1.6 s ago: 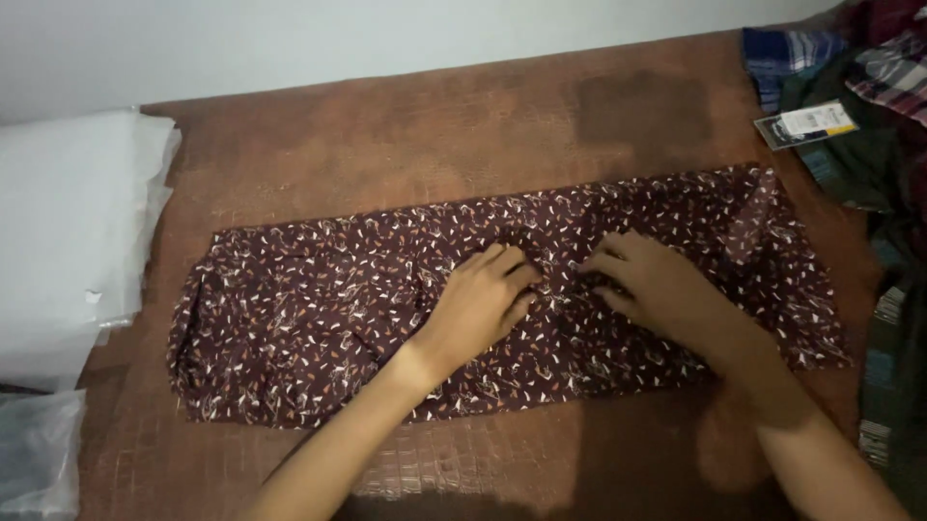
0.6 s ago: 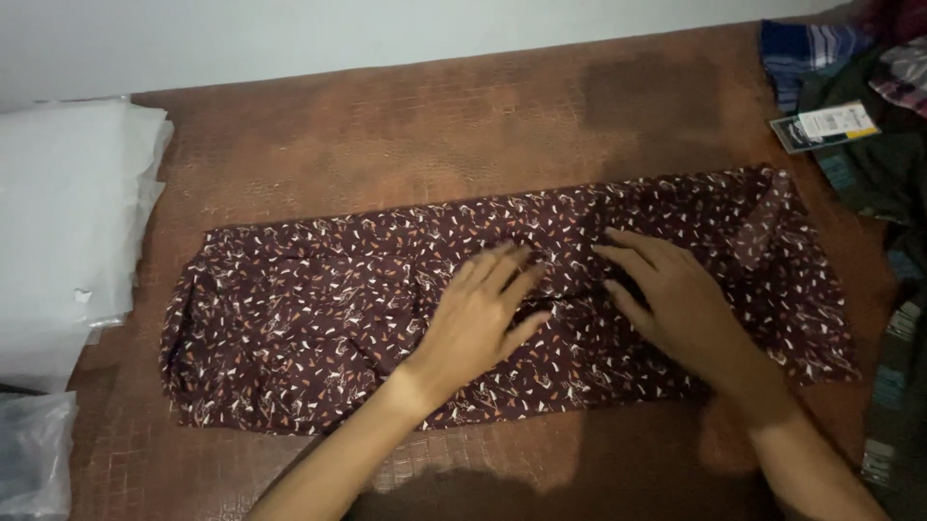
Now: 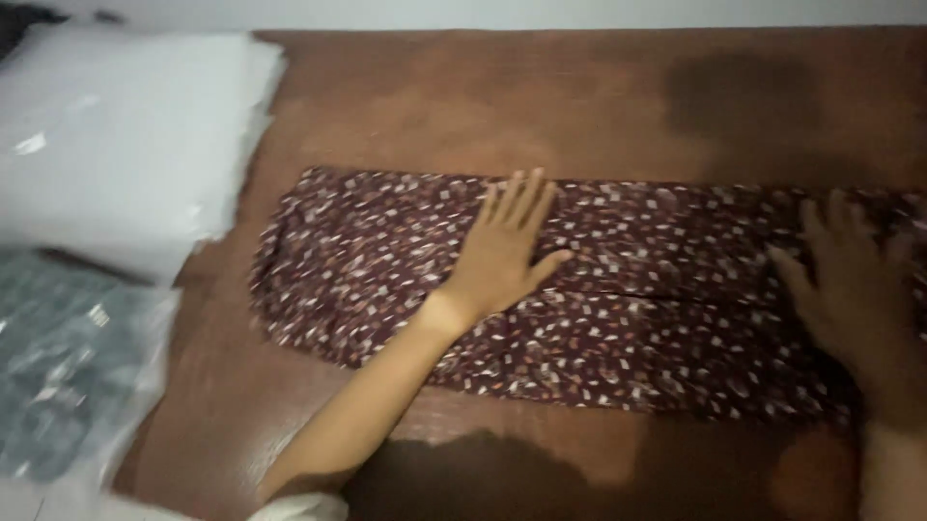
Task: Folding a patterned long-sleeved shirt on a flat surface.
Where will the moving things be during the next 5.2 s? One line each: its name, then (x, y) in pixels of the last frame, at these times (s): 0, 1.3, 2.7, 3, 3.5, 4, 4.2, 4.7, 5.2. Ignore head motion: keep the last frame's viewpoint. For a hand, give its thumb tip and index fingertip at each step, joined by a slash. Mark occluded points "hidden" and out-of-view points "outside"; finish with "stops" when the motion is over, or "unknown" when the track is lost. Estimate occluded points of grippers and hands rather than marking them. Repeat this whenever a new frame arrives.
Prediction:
maroon patterned shirt: (623, 295) (623, 295) (559, 321) stops
left hand: (572, 251)/(552, 182) (478, 263)/(453, 204) (357, 390)/(352, 377) (370, 404)/(371, 372) (362, 331)/(366, 321) (400, 310)/(399, 260) (404, 308)/(397, 255) (406, 319)/(397, 269) (405, 330)/(399, 328)
right hand: (779, 254)/(810, 205) (717, 243)/(733, 190) (495, 384)/(484, 374) (490, 389)/(486, 383) (478, 367)/(476, 361) (471, 317)/(431, 278) (475, 319)/(432, 276) (467, 317)/(433, 281) (467, 324)/(469, 315)

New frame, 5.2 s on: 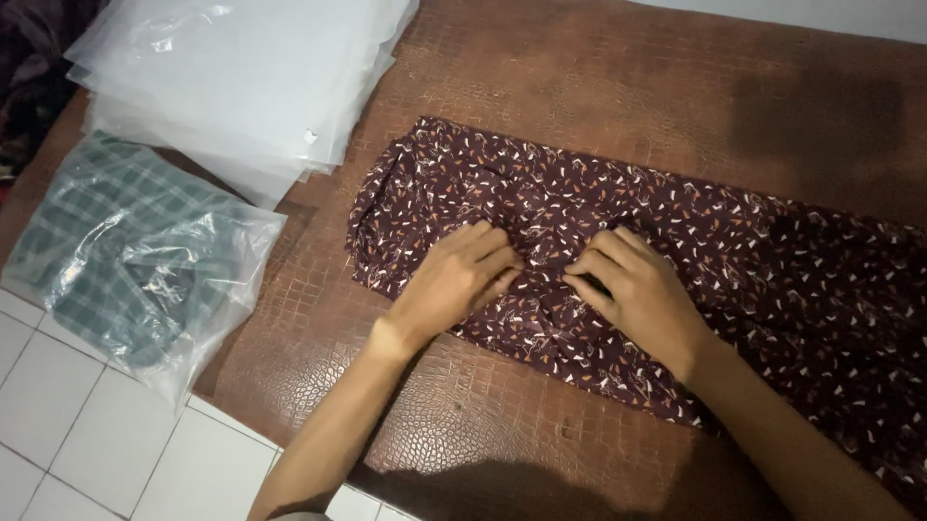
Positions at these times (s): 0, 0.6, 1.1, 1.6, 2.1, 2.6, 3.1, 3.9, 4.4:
maroon patterned shirt: (681, 298) (679, 300) (677, 302) (676, 299) (676, 299) (676, 299) (676, 301) (703, 304) (703, 304)
left hand: (519, 274)/(510, 271) (475, 274)/(473, 266) (460, 266)/(455, 262) (521, 275)/(520, 223) (516, 280)/(498, 203) (459, 231)/(460, 207) (420, 246)/(406, 237) (607, 274)/(607, 202) (623, 265)/(624, 195)
right hand: (573, 283)/(576, 275) (585, 282)/(588, 277) (581, 281)/(582, 273) (564, 295)/(546, 247) (564, 296)/(544, 249) (563, 297)/(543, 248) (563, 296)/(542, 247) (610, 269)/(611, 212) outside

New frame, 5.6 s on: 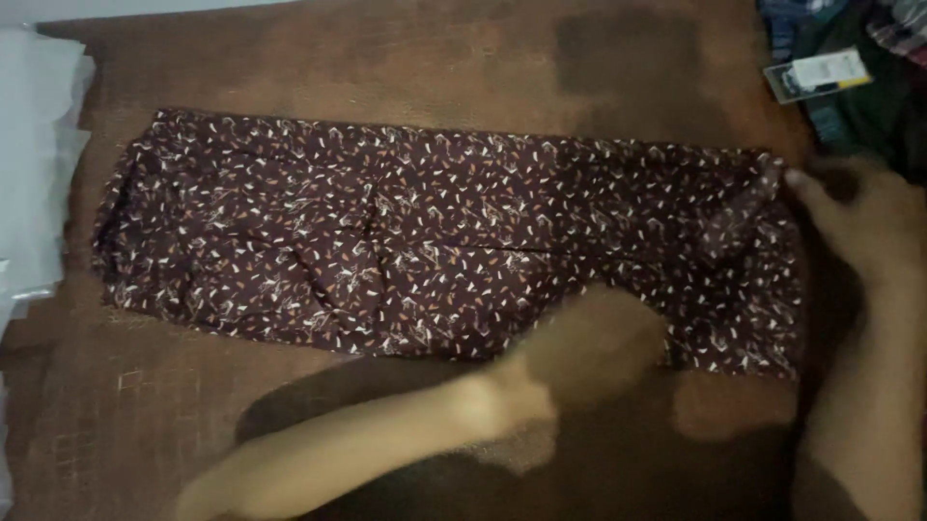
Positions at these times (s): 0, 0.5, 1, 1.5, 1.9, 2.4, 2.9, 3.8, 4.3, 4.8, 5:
maroon patterned shirt: (456, 246) (476, 250) (471, 249) (465, 255) (458, 269) (395, 273) (391, 275) (392, 263) (388, 277) (401, 271) (401, 271)
left hand: (630, 353)/(662, 341) (816, 410)/(796, 395) (809, 376)/(812, 384) (823, 382)/(819, 354) (745, 382)/(739, 360) (558, 375)/(557, 368) (525, 390)/(517, 357) (481, 361)/(485, 360) (471, 375)/(457, 336) (601, 411)/(648, 372) (601, 412)/(641, 372)
right hand: (789, 172)/(811, 165) (794, 168)/(803, 178) (774, 165)/(786, 161) (789, 149)/(792, 146) (768, 118)/(777, 110) (609, 129)/(611, 104) (589, 146)/(587, 127) (540, 160)/(537, 148) (548, 157)/(537, 134) (538, 194)/(509, 163) (531, 197)/(507, 157)

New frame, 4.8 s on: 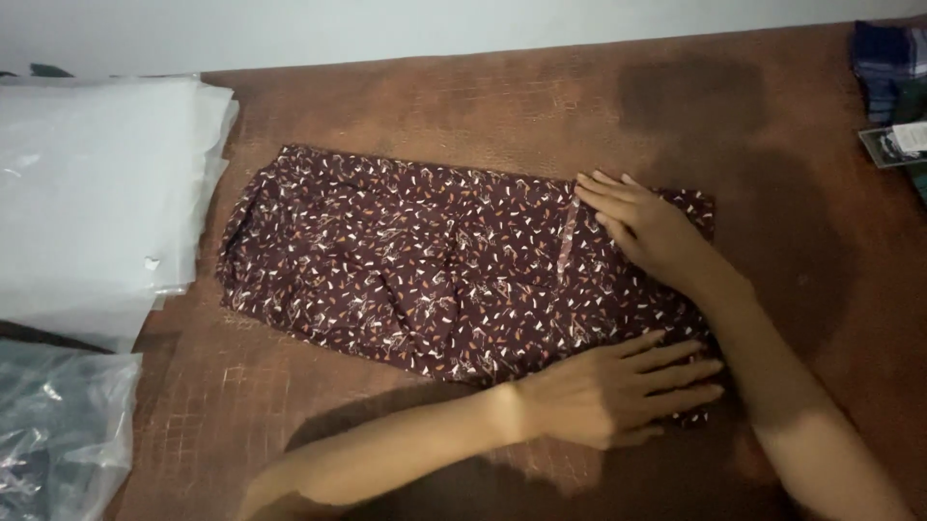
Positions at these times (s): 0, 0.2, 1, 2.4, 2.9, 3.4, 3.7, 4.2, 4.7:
left hand: (665, 431)/(716, 393) (665, 433)/(708, 393) (668, 427)/(680, 418) (576, 390)/(576, 389) (566, 242)/(573, 218) (604, 207)/(616, 173) (591, 199)/(603, 170) (601, 178)/(609, 153) (608, 201)/(602, 153)
right hand: (603, 216)/(574, 187) (596, 218)/(574, 181) (593, 224)/(572, 186) (627, 192)/(625, 185) (619, 188)/(611, 177) (623, 180)/(613, 177) (632, 176)/(630, 180) (626, 201)/(631, 180) (619, 198)/(614, 185)

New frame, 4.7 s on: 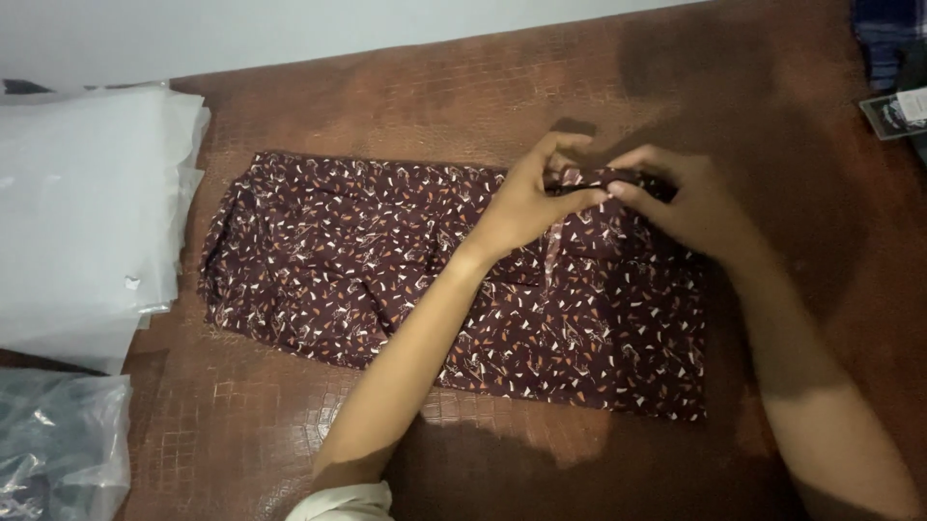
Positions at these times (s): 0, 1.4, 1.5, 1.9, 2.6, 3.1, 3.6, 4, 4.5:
left hand: (601, 193)/(593, 141) (556, 171)/(568, 157) (548, 162)/(561, 147) (604, 288)/(622, 274) (567, 418)/(564, 397) (564, 413)/(571, 400) (553, 416)/(556, 406) (563, 429)/(557, 403) (550, 410)/(561, 394)
right hand: (613, 188)/(608, 174) (599, 205)/(587, 191) (599, 206)/(585, 190) (604, 209)/(581, 185) (563, 294)/(543, 263) (600, 425)/(616, 400) (603, 416)/(609, 401) (594, 420)/(612, 401) (604, 409)/(608, 397)

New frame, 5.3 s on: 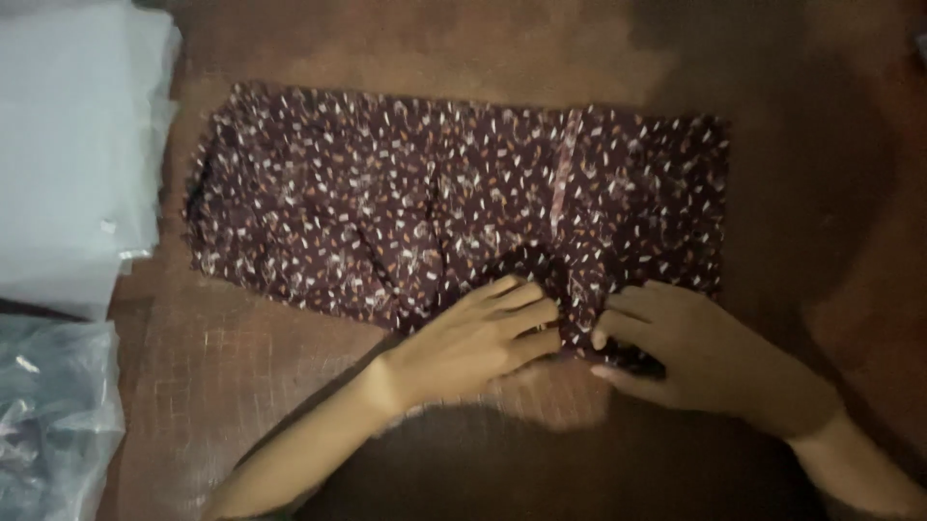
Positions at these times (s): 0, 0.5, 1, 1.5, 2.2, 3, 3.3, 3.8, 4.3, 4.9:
left hand: (544, 362)/(554, 342) (610, 114)/(621, 76) (639, 121)/(626, 109) (629, 128)/(615, 124) (607, 125)/(597, 114) (596, 126)/(602, 91) (611, 125)/(610, 99) (597, 153)/(578, 110) (578, 136)/(567, 86) (636, 194)/(625, 122)
right hand: (597, 363)/(608, 346) (624, 259)/(612, 236) (609, 258)/(604, 234) (603, 260)/(597, 237) (661, 187)/(654, 153) (622, 124)/(637, 110) (634, 119)/(645, 113) (618, 116)/(624, 95) (624, 115)/(618, 101) (631, 120)/(626, 109)

